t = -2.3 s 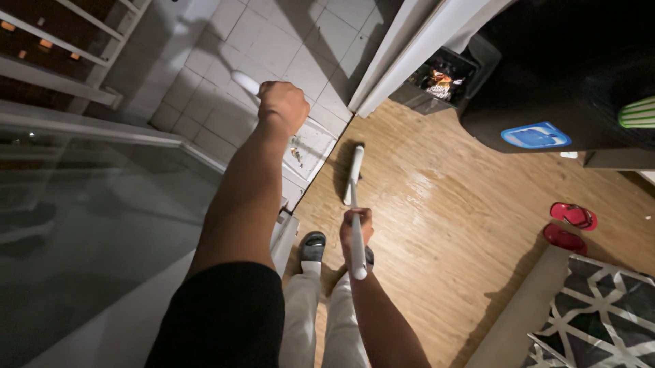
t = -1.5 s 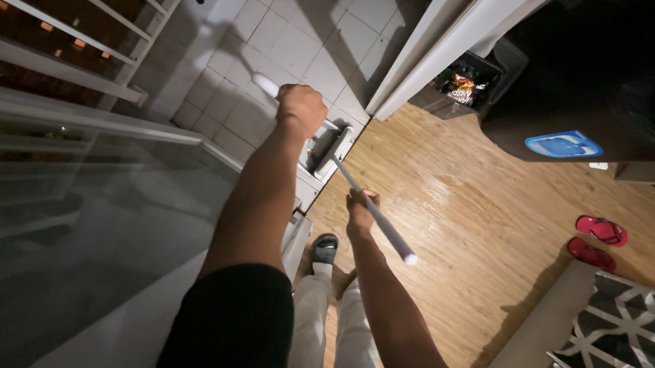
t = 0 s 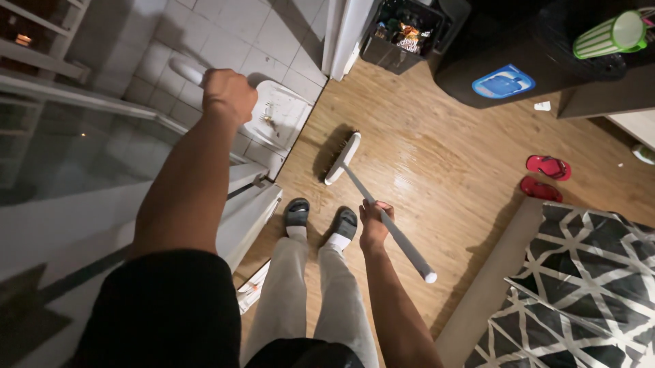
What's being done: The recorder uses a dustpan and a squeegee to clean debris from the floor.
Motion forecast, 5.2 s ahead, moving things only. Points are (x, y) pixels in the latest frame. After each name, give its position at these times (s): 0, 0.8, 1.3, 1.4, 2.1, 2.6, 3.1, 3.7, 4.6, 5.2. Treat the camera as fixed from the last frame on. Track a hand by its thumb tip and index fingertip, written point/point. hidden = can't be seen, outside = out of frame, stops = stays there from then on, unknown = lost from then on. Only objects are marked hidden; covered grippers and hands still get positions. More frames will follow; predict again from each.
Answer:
white long-handled dustpan: (274, 116) (286, 115) (371, 107) (383, 116) (419, 87) (471, 44) outside outside outside outside
white broom with grey handle: (356, 182) (388, 182) (460, 166) (465, 167) (470, 146) (482, 133) (499, 118) (514, 103) (520, 92) (535, 75)
left hand: (239, 108)/(235, 104) (249, 104)/(245, 93) (326, 97)/(317, 82) (340, 108)/(330, 91) (371, 63)/(368, 68) (429, 26)/(425, 30) outside (454, 6)/(447, 0) (409, 91)/(387, 61) (403, 102)/(397, 102)
right hand: (374, 204)/(380, 204) (408, 208)/(413, 208) (478, 188)/(481, 190) (483, 190)/(485, 192) (492, 165)/(491, 167) (497, 157)/(504, 159) (512, 140)/(516, 141) (527, 125)/(533, 125) (532, 115)/(538, 116) (535, 108)/(539, 107)

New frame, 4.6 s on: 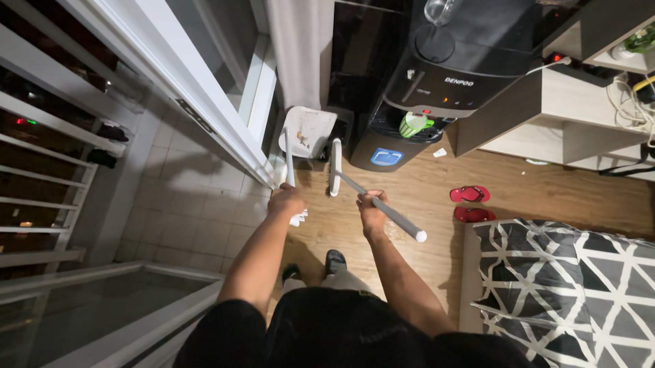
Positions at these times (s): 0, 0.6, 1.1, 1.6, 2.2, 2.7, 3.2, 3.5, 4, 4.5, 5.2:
white long-handled dustpan: (305, 133) (303, 130) (295, 132) (290, 127) (286, 123) (292, 113) (294, 117) (291, 121) (284, 121) (291, 113) (292, 113)
white broom with grey handle: (352, 183) (350, 175) (335, 155) (327, 155) (317, 149) (316, 160) (315, 168) (314, 169) (319, 157) (311, 169) (315, 171)
left hand: (298, 201)/(281, 189) (302, 205)/(302, 206) (282, 196)/(281, 196) (268, 186)/(270, 187) (268, 180)/(269, 180) (268, 181)/(269, 185) (264, 183)/(265, 184) (262, 186)/(263, 188) (259, 182)/(261, 183) (255, 180)/(256, 181) (251, 177)/(251, 178)
right hand: (365, 193)/(369, 192) (360, 191)/(361, 189) (334, 184)/(335, 179) (325, 193)/(326, 186) (322, 198)/(319, 191) (319, 202)/(317, 196) (318, 200)/(317, 195) (318, 201)/(316, 196) (321, 198)/(321, 193) (314, 205)/(313, 199) (318, 206)/(317, 200)

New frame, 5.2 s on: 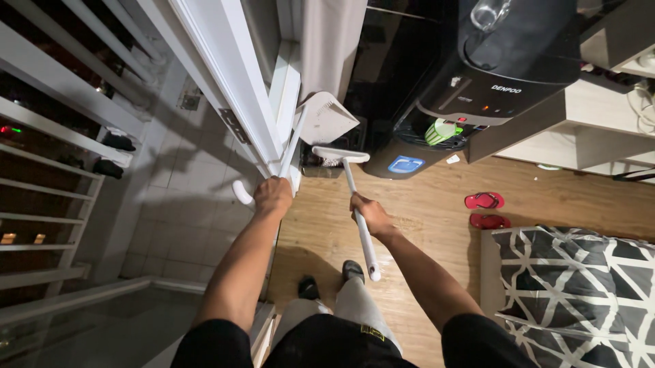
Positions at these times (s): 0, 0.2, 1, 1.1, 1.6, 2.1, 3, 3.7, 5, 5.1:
white long-handled dustpan: (324, 120) (319, 122) (318, 138) (317, 137) (320, 136) (318, 136) (322, 129) (324, 128) (326, 123) (326, 120)
white broom with grey handle: (350, 178) (353, 168) (350, 163) (347, 165) (357, 164) (351, 163) (355, 178) (355, 191) stops
left hand: (283, 186)/(282, 187) (284, 185)/(283, 188) (292, 190)/(292, 195) (291, 190)/(291, 195) (285, 187)/(287, 191) (284, 186)/(287, 190) (290, 189)/(286, 192) (285, 189)/(283, 190) (275, 187)/(270, 187) (273, 187)/(268, 187)
right hand: (354, 214)/(353, 209) (357, 212)/(356, 205) (350, 210)/(346, 204) (351, 210)/(348, 204) (362, 213)/(360, 207) (359, 211)/(355, 206) (366, 224)/(363, 220) (361, 227)/(356, 219) (353, 213)/(352, 208) (353, 216)/(352, 211)

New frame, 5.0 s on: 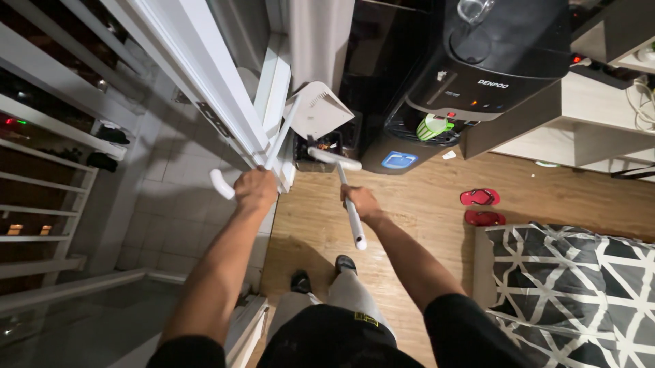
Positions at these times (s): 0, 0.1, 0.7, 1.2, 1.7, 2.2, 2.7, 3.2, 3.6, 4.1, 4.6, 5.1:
white long-handled dustpan: (317, 111) (317, 109) (318, 113) (322, 143) (330, 177) (351, 202) (370, 235) (358, 256) (331, 272) (307, 285) (311, 294) (315, 298)
white broom with grey handle: (342, 177) (342, 178) (349, 181) (363, 206) (374, 245) (405, 277) (438, 307) (417, 320) (388, 314) (373, 326) (373, 309) (372, 314)
left hand: (265, 176)/(261, 176) (263, 176)/(258, 176) (264, 189)/(262, 189) (279, 221)/(278, 225) (286, 256)/(288, 261) (303, 288)/(306, 293) (323, 321)/(321, 329) (318, 330)/(319, 337) (312, 326)/(305, 336) (309, 347)/(301, 330) (298, 322)/(294, 313) (295, 312)/(296, 300)
right hand: (344, 203)/(343, 197) (344, 206)/(343, 201) (357, 203)/(353, 197) (371, 219)/(374, 217) (383, 259)/(385, 259) (422, 293)/(423, 295) (454, 320)/(456, 324) (437, 326)/(440, 332) (407, 314)/(412, 319) (395, 323)/(397, 327) (394, 314)/(394, 311) (377, 330)/(383, 323)

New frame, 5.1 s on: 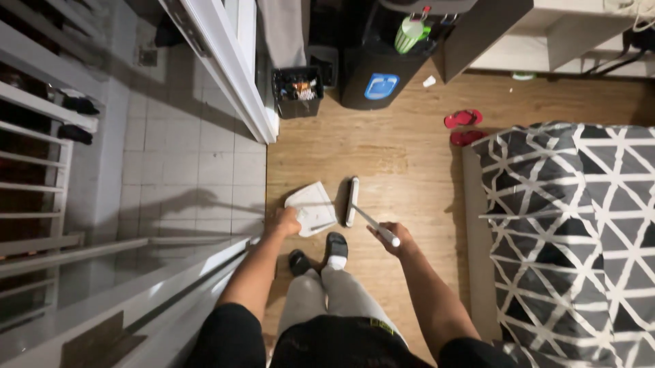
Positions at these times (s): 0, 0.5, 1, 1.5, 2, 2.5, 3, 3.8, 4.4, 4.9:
white long-handled dustpan: (310, 210) (311, 212) (307, 177) (309, 179) (302, 176) (301, 171) (290, 169) (281, 168) (287, 166) (290, 149)
white broom with grey handle: (366, 217) (363, 211) (372, 178) (362, 183) (328, 192) (344, 177) (354, 177) (304, 172) (351, 150) (348, 156)
left hand: (293, 224)/(292, 215) (293, 224)/(294, 220) (291, 188)/(293, 189) (298, 186)/(299, 189) (301, 186)/(302, 189) (287, 172)/(288, 175) (266, 177)/(267, 179) (269, 176)/(271, 179) (265, 169)/(267, 173) (264, 154)/(265, 156)
right hand: (373, 229)/(378, 223) (371, 227)/(371, 225) (380, 197)/(377, 202) (368, 209)/(368, 214) (347, 222)/(344, 225) (364, 211)/(365, 215) (363, 201)/(361, 205) (317, 202)/(317, 205) (359, 187)/(362, 186) (350, 192)/(351, 194)

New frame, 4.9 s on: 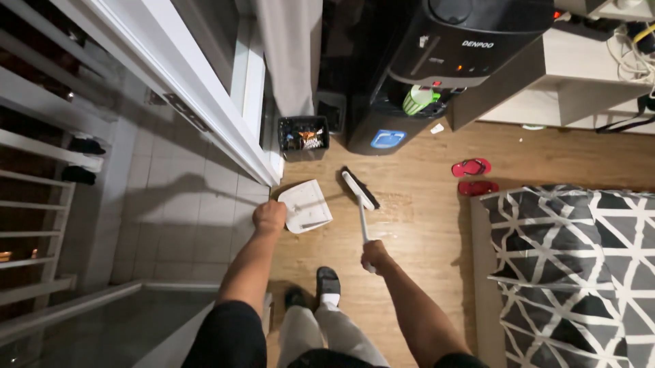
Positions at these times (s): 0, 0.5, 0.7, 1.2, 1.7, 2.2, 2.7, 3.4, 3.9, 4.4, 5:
white long-handled dustpan: (304, 206) (302, 212) (304, 210) (310, 207) (306, 199) (309, 200) (312, 212) (373, 254) (374, 255) (365, 257) (325, 268)
white broom with grey handle: (362, 213) (321, 226) (321, 228) (368, 206) (365, 208) (314, 220) (352, 234) (439, 259) (395, 266) (375, 274) (410, 263)
left hand: (278, 211)/(279, 213) (288, 214)/(290, 216) (286, 214)/(288, 216) (287, 211)/(288, 213) (285, 202)/(286, 204) (297, 206)/(298, 208) (288, 219)/(289, 219) (347, 257)/(347, 257) (362, 258)/(361, 259) (342, 260)/(342, 260) (297, 277)/(298, 274)
right hand: (363, 249)/(364, 253) (336, 264)/(335, 264) (335, 260)/(334, 264) (381, 239)/(379, 240) (371, 237)/(370, 241) (337, 252)/(340, 259) (372, 266)/(367, 262) (440, 297)/(438, 297) (406, 306)/(402, 304) (400, 302)/(393, 300) (416, 299)/(413, 300)

